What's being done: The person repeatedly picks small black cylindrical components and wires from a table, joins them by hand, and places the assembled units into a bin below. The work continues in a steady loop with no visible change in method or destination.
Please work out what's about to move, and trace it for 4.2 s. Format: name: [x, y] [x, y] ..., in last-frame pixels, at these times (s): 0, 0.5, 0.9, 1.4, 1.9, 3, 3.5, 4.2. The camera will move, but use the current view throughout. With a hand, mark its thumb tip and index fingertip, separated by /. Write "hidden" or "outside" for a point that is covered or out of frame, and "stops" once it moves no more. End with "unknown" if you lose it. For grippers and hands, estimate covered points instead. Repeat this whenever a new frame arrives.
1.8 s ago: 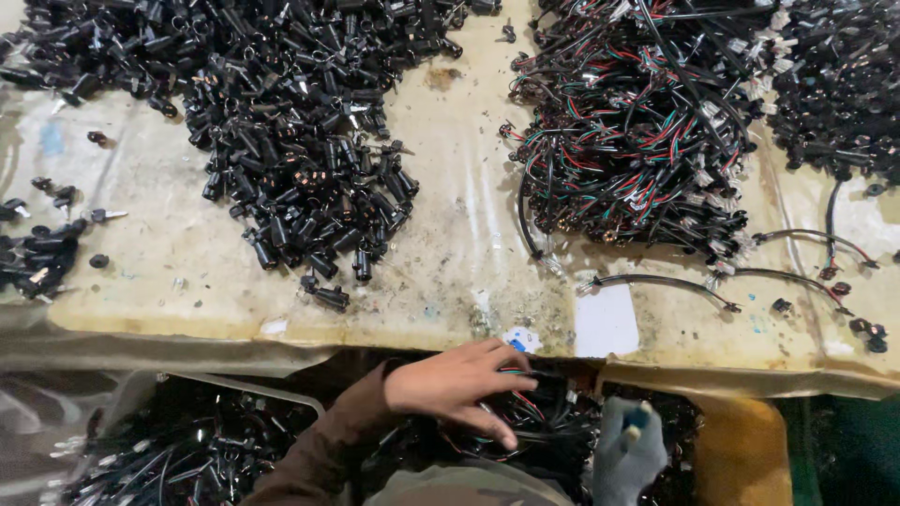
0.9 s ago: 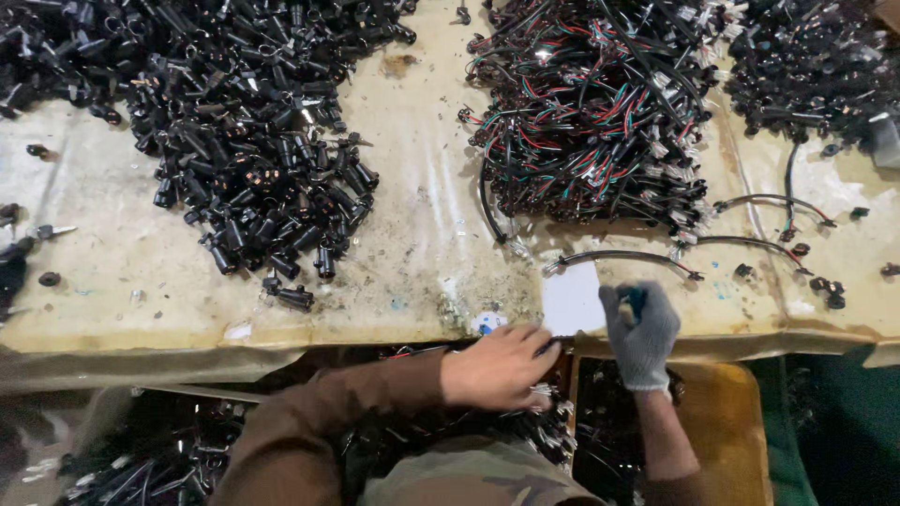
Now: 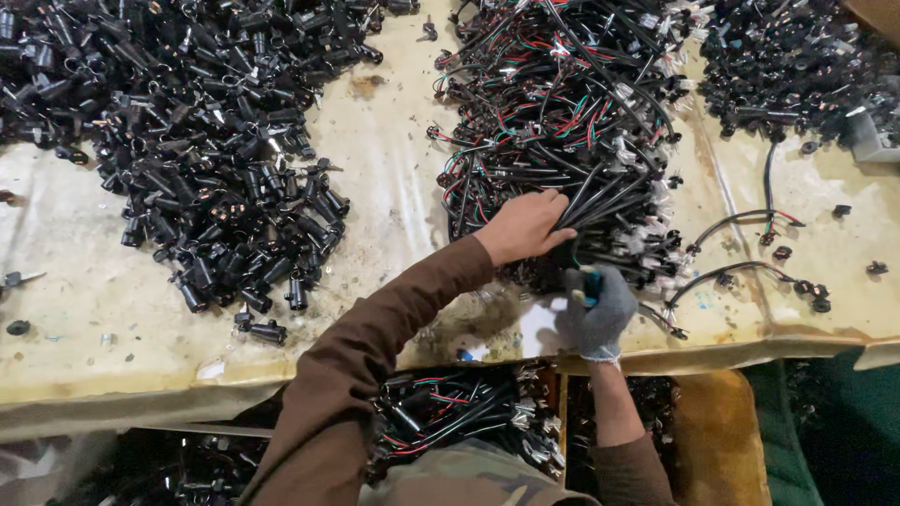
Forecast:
blue-handled pliers: [589, 285] [605, 230] [621, 230] [623, 229] [436, 232] [676, 202] [698, 182] [722, 197]
bunch of black cables with red and green wires: [570, 225] [567, 202] [569, 204] [569, 204] [569, 204] [558, 213] stops
handful of black cylindrical locks: [260, 124] [260, 124] [250, 113] [350, 193] [334, 212] stops
black cable with white connector: [734, 267] [734, 267] [734, 267] [734, 267] [734, 267] [734, 267] [718, 226] [699, 178]
black cable with white connector: [741, 215] [741, 215] [741, 215] [741, 215] [741, 215] [741, 215] [745, 189] [723, 147]
left hand: [574, 235]/[555, 211] [583, 161]/[567, 133] [314, 100]/[256, 58] [382, 217]/[381, 164] [432, 188]/[439, 177] [541, 239]/[559, 188] [492, 415]/[520, 380] [571, 302]/[599, 242]
right hand: [569, 267]/[587, 269] [583, 221]/[611, 222] [600, 215]/[625, 222] [603, 214]/[625, 222] [444, 238]/[459, 230] [645, 203]/[681, 209] [689, 202]/[717, 210] [712, 204]/[723, 203]

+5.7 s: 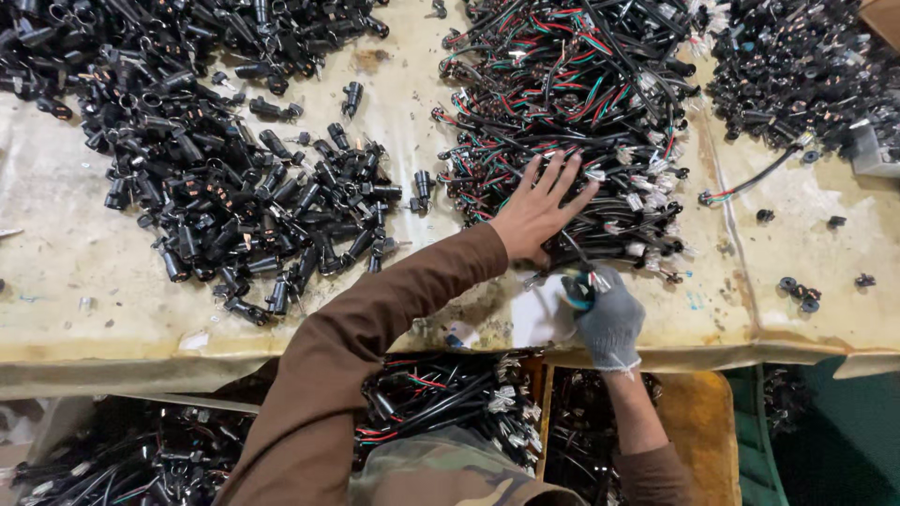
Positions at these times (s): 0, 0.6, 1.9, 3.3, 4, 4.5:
blue-handled pliers: [578, 291] [569, 272] [529, 286] [399, 298] [433, 303] [441, 306]
bunch of black cables with red and green wires: [570, 200] [581, 191] [579, 209] [545, 240] stops
black cylindrical lock: [422, 188] [422, 188] [422, 188] [386, 182] [381, 303] [378, 347]
left hand: [551, 266]/[595, 177] [599, 179]/[600, 124] [601, 163]/[612, 127] [428, 213]/[428, 193] [384, 327]/[387, 295] [379, 355]/[391, 346]
right hand: [566, 281]/[585, 270] [579, 276]/[577, 258] [533, 282]/[531, 259] [408, 302]/[404, 278] [431, 310]/[437, 293] [441, 309]/[445, 294]

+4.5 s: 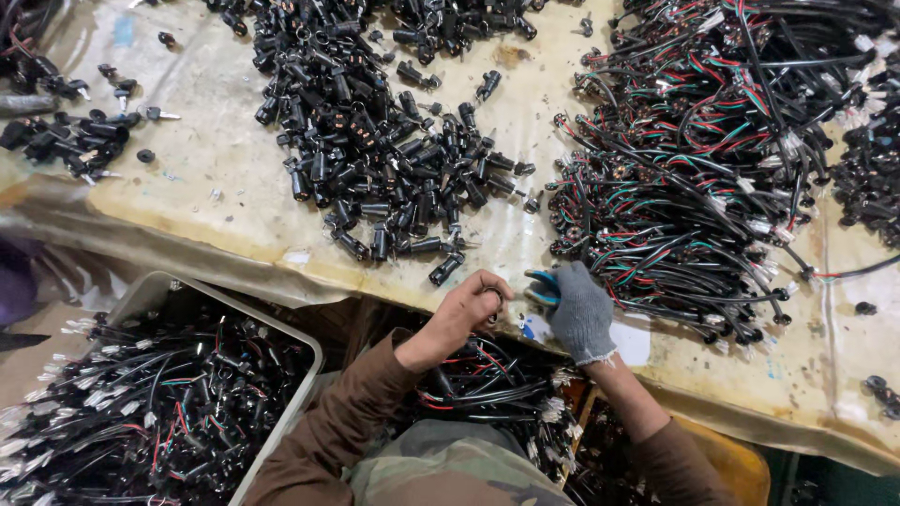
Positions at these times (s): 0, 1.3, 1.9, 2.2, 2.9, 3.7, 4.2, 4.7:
blue-handled pliers: [543, 288] [673, 400] [619, 249] [633, 219] [769, 326] [552, 293] [566, 380] [653, 388]
black cylindrical lock: [488, 302] [537, 419] [514, 284] [504, 309] hidden hidden hidden hidden
black cable with white connector: hidden [602, 318] [572, 294] [635, 379] hidden hidden hidden hidden
black cylindrical lock: [502, 184] [502, 184] [502, 184] [502, 184] [504, 177] [499, 324] [518, 383] [531, 426]
black cable with white connector: hidden hidden hidden hidden hidden [626, 270] [532, 297] [572, 334]
left hand: [496, 305]/[505, 302] [563, 432]/[567, 407] [536, 290]/[551, 279] [519, 339]/[537, 339] [512, 193]/[523, 174] [504, 309]/[515, 319] [528, 409]/[538, 385] [545, 443]/[547, 419]
right hand: [542, 290]/[550, 277] [667, 403]/[622, 413] [606, 247]/[622, 238] [609, 224]/[641, 231] [720, 302]/[713, 294] [550, 292]/[562, 285] [533, 379]/[536, 354] [667, 385]/[619, 406]

